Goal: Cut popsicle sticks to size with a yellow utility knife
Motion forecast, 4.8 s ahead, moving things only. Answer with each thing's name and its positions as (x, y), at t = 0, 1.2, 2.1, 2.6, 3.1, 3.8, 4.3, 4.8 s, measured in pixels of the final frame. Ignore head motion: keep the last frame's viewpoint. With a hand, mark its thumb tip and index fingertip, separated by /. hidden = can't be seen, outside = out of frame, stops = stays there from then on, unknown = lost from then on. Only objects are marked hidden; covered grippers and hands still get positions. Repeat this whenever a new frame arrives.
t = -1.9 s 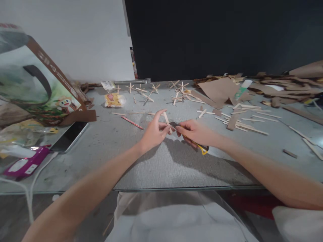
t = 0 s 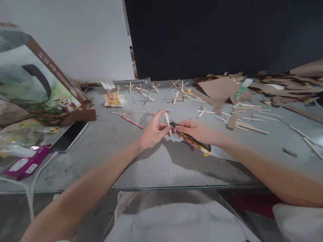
yellow and black utility knife: (190, 138) (192, 137) (190, 126) (184, 127) (190, 121) (184, 131) (184, 133) (188, 137)
left hand: (175, 127)/(170, 112) (176, 127)/(170, 114) (177, 126)/(170, 107) (175, 134)/(177, 114) (177, 127)/(172, 114) (173, 121)/(167, 122) (172, 123)/(168, 124) (170, 124)/(167, 126)
right hand: (172, 128)/(179, 136) (172, 127)/(180, 135) (173, 122)/(178, 125) (177, 128)/(179, 133) (177, 119)/(186, 127) (175, 125)/(181, 130) (174, 126)/(180, 132) (173, 127)/(177, 133)

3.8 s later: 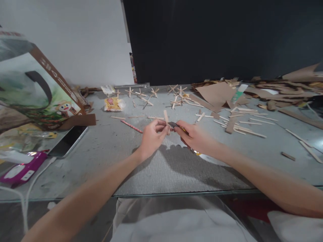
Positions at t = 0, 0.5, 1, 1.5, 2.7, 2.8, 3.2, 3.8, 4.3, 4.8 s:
yellow and black utility knife: (184, 136) (184, 137) (188, 142) (189, 142) (189, 137) (190, 136) (187, 127) (191, 125) (190, 127) (187, 133)
wooden popsicle stick: (167, 120) (167, 122) (168, 123) (167, 123) (167, 120) (167, 119) (173, 124) (174, 128) (171, 125) (168, 125)
left hand: (173, 125)/(167, 127) (172, 127)/(168, 129) (170, 128)/(167, 130) (169, 128)/(168, 129) (170, 125)/(167, 126) (171, 124)/(167, 125) (175, 132)/(172, 131) (178, 129)/(174, 132) (171, 124)/(168, 129) (172, 122)/(171, 129)
right hand: (175, 129)/(181, 135) (174, 130)/(180, 137) (173, 132)/(177, 137) (173, 130)/(175, 136) (173, 127)/(173, 131) (174, 124)/(174, 130) (168, 128)/(177, 127) (173, 120)/(181, 129) (172, 125)/(180, 130) (170, 127)/(175, 135)

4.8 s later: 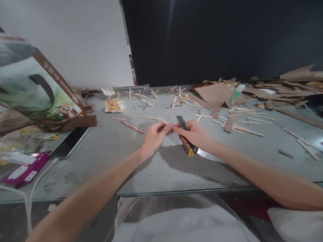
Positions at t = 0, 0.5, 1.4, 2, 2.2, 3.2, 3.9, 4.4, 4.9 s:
yellow and black utility knife: (186, 132) (183, 135) (181, 133) (181, 133) (182, 134) (188, 140) (190, 138) (188, 138) (186, 127)
left hand: (172, 122)/(171, 129) (169, 121)/(165, 123) (168, 128)/(170, 124) (168, 130)/(171, 125) (170, 128)/(171, 125) (173, 126)/(175, 123) (173, 126)/(175, 123) (166, 125)/(167, 122) (173, 136)/(174, 136)

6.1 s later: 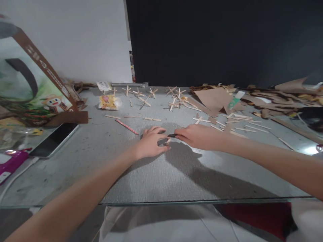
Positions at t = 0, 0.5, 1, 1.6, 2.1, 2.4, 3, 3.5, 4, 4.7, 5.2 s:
yellow and black utility knife: (180, 136) (181, 135) (181, 138) (185, 140) (186, 139) (184, 139) (180, 140) (177, 139) stops
left hand: (170, 149)/(170, 142) (171, 149)/(170, 135) (171, 147)/(166, 141) (168, 144)/(163, 147) (168, 143)/(168, 146) (173, 153)/(175, 142) (174, 153)/(175, 141) (174, 155)/(172, 146) (177, 155)/(171, 145) (175, 156)/(172, 143) (176, 155)/(171, 145)
right hand: (177, 137)/(178, 140) (178, 138)/(178, 137) (176, 144)/(181, 143) (181, 143)/(183, 145) (187, 141)/(185, 143) unknown

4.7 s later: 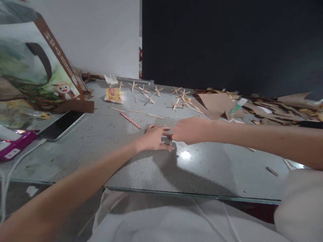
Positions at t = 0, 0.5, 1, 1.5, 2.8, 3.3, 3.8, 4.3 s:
yellow and black utility knife: (174, 137) (176, 136) (176, 136) (190, 135) (190, 149) (191, 150) (192, 144) (192, 140)
right hand: (185, 138)/(185, 145) (179, 137)/(181, 144) (182, 136)/(182, 143) (175, 140)/(178, 144) (178, 147)/(184, 154) (177, 146)/(183, 152) (179, 145)/(183, 148) (176, 142)/(179, 146)

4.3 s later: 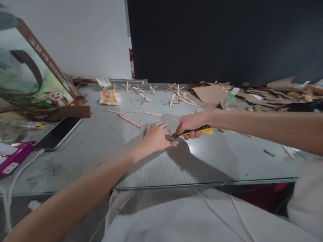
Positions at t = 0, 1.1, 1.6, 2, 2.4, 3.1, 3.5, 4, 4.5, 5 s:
wooden popsicle stick: (172, 137) (172, 137) (171, 136) (170, 126) (170, 124) (171, 121) (173, 119) stops
left hand: (179, 145)/(171, 137) (178, 145)/(170, 138) (176, 143)/(171, 131) (173, 134)/(171, 126) (173, 128)/(175, 126) (173, 123)/(172, 125) (176, 118)/(174, 126) (174, 116)/(172, 128) stops
right hand: (177, 136)/(181, 140) (175, 139)/(181, 140) (173, 137)/(179, 141) (176, 130)/(178, 137) (179, 128)/(182, 138) stops

